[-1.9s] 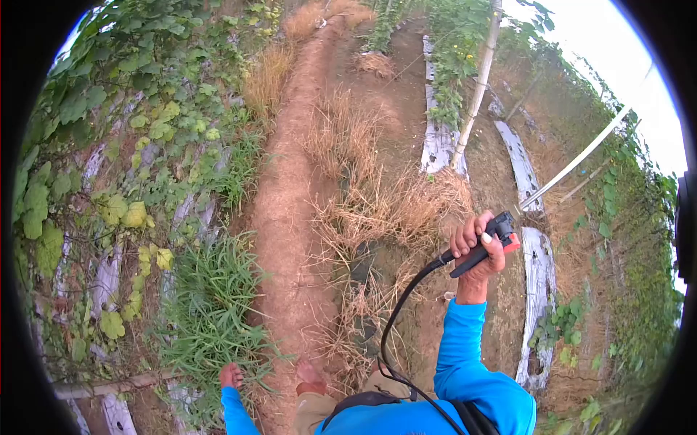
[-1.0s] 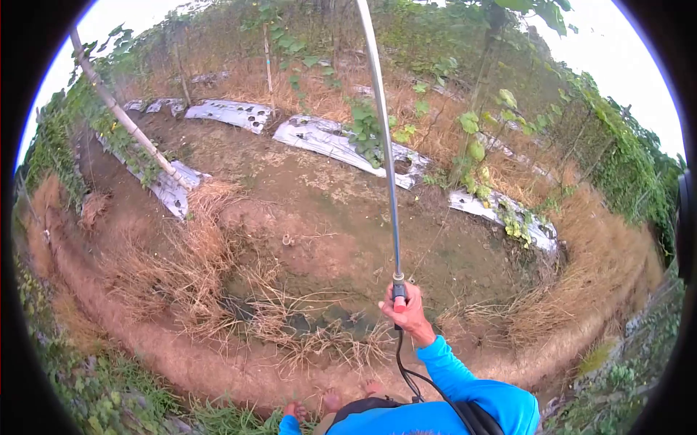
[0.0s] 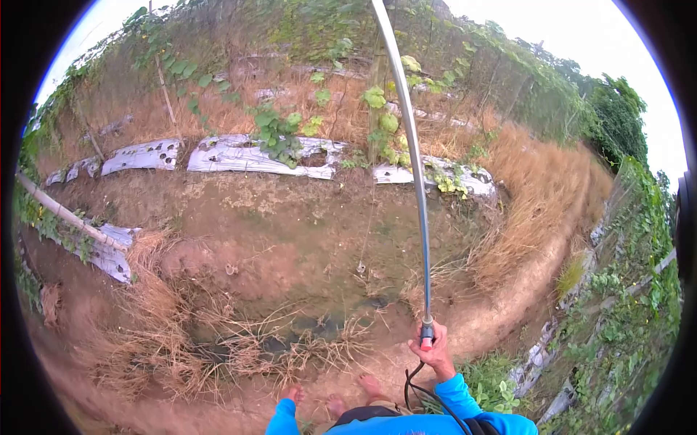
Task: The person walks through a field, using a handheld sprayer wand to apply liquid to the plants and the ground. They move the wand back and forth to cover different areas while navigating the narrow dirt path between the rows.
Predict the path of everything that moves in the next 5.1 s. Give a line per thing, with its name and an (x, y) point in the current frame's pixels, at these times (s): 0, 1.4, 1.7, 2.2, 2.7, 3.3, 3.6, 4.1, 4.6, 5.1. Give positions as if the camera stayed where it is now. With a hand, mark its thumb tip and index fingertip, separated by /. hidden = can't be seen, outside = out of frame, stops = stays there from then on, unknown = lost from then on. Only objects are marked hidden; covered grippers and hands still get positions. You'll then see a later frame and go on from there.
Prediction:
metal sprayer wand with black and red handle: (419, 185) (452, 193) (518, 218) (577, 214) (602, 226) (585, 235) (600, 254) (621, 253) (622, 251) (629, 248)
left hand: (301, 384)/(303, 388) (315, 397)/(318, 402) (316, 398)/(317, 403) (319, 395)/(320, 399) (326, 405)/(327, 410) (330, 388)/(330, 393) (334, 383)/(334, 388) (340, 370)/(340, 376) stops
right hand: (409, 343)/(420, 334) (461, 328)/(474, 319) (480, 323)/(487, 321) (537, 251)/(536, 248) (561, 244)/(559, 243) (554, 271)/(550, 268) (566, 284)/(564, 286) (595, 278)/(594, 279) (599, 275)/(598, 278) (607, 265)/(605, 271)

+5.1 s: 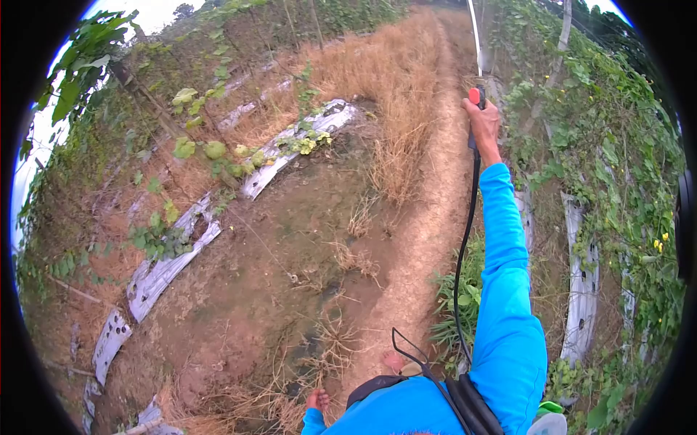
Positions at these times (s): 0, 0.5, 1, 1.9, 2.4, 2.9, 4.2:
metal sprayer wand with black and red handle: (479, 57) (475, 62) (478, 113) (540, 178) (483, 151) (201, 273) hidden
left hand: (316, 388)/(322, 391) (314, 390)/(322, 393) (319, 392)/(328, 395) (325, 388)/(330, 392) (324, 387)/(329, 390) (312, 417)/(319, 416) outside
right hand: (464, 101)/(470, 108) (461, 114)/(467, 118) (461, 185)/(470, 186) (471, 282)/(479, 286) (429, 302)/(434, 294) (323, 392)/(318, 385) outside

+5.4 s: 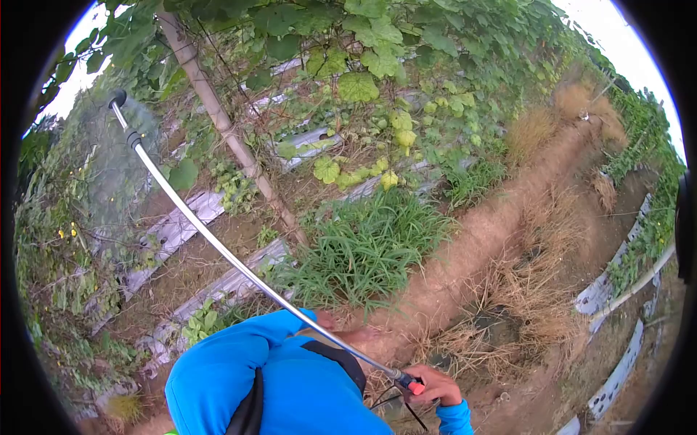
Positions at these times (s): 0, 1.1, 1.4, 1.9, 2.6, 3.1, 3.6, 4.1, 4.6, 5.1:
metal sprayer wand with black and red handle: (234, 261) (339, 124) (456, 137) (536, 181) (589, 133) (608, 147) (601, 138) (592, 127) (597, 124) (597, 113)
left hand: (335, 330)/(327, 330) (368, 302)/(364, 303) (379, 280)/(374, 285) (402, 266)/(393, 269) (467, 209)/(461, 213) (469, 212)/(467, 209) (497, 183)/(495, 186) (507, 170)/(505, 172) (522, 155)/(521, 158) (532, 152)/(531, 155)
right hand: (407, 401)/(402, 385) (420, 296)/(433, 274) (463, 276)/(473, 269) (497, 274)/(499, 273) (569, 172)/(566, 169) (579, 162)/(581, 165) (580, 157)/(577, 159) (580, 147)/(577, 147) (581, 136)/(580, 138) (585, 125)/(584, 126)

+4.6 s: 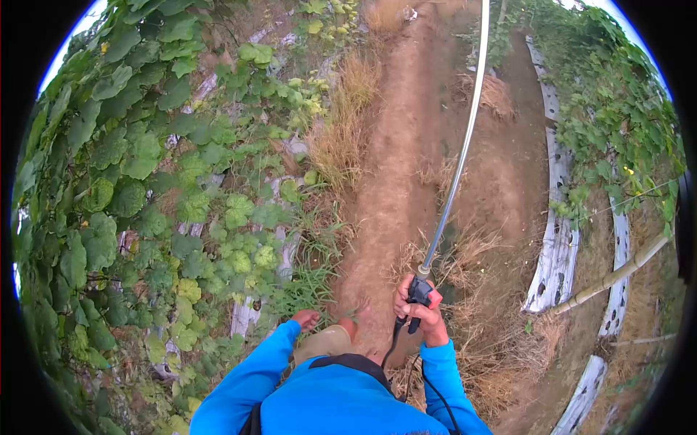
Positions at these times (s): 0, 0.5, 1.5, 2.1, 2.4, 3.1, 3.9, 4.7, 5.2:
metal sprayer wand with black and red handle: (465, 152) (442, 61) (433, 20) (447, 17) (445, 22) outside (428, 2) outside outside
left hand: (317, 312)/(318, 318) (341, 245)/(341, 252) (344, 144)/(346, 150) (370, 115)/(370, 119) (379, 97)/(380, 102) (376, 72)/(376, 74) (391, 54)/(391, 57) (388, 38)/(389, 39) (395, 34)/(396, 36)
right hand: (405, 309)/(408, 295) (419, 156)/(418, 154) (424, 51)/(421, 53) (433, 44)/(437, 47) (432, 45)/(437, 48) (437, 9)/(441, 10) (426, 14)/(429, 16) outside (428, 4)/(430, 5)

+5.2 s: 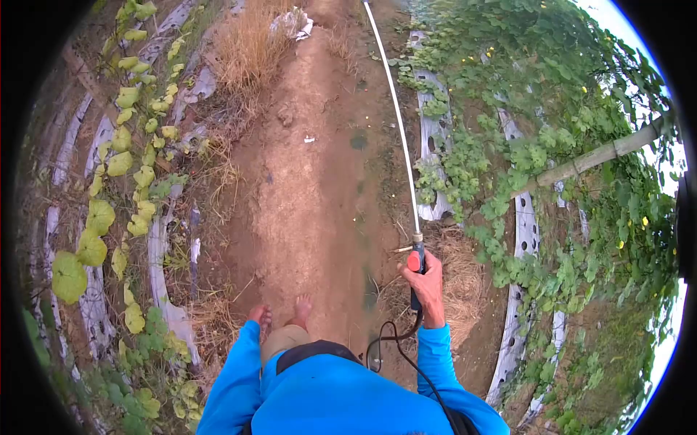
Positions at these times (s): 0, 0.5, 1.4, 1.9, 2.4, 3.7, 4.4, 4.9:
metal sprayer wand with black and red handle: (403, 139) (399, 20) outside outside outside outside outside outside
left hand: (266, 306)/(269, 310) (269, 216)/(273, 222) (273, 122)/(274, 130) (263, 76)/(265, 81) (275, 60)/(274, 64) (291, 25)/(291, 28) (302, 8)/(302, 12) (315, 9)/(314, 12)
right hand: (401, 266)/(410, 261) (400, 80)/(412, 81) (361, 10)/(355, 12) (341, 0)/(335, 5) outside outside outside outside

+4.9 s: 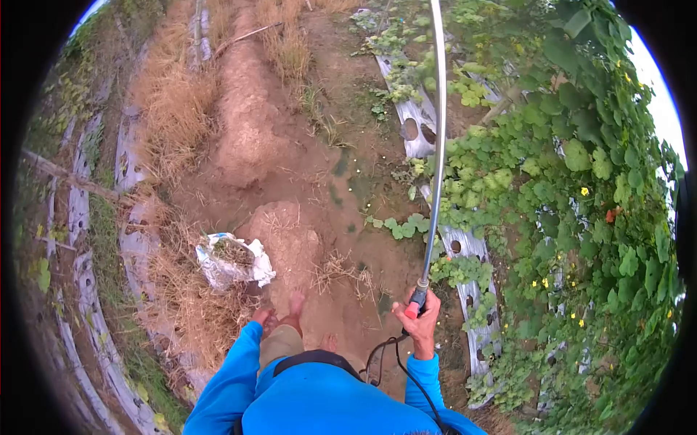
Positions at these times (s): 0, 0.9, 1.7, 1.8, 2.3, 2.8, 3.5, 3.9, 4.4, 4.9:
metal sprayer wand with black and red handle: (440, 158) outside (329, 2) outside outside outside outside outside outside outside
left hand: (272, 309)/(276, 314) (226, 222)/(231, 227) (206, 169)/(210, 174) (208, 159)/(212, 164) (213, 100)/(215, 108) (216, 96)/(215, 104) (202, 67)/(202, 71) (212, 44)/(212, 45) (219, 24)/(220, 26) (216, 22)/(215, 24)
right hand: (394, 305)/(410, 296) (322, 70)/(333, 70) (296, 62)/(304, 60) (299, 57)/(307, 55) (270, 3)/(277, 2) outside outside outside outside outside

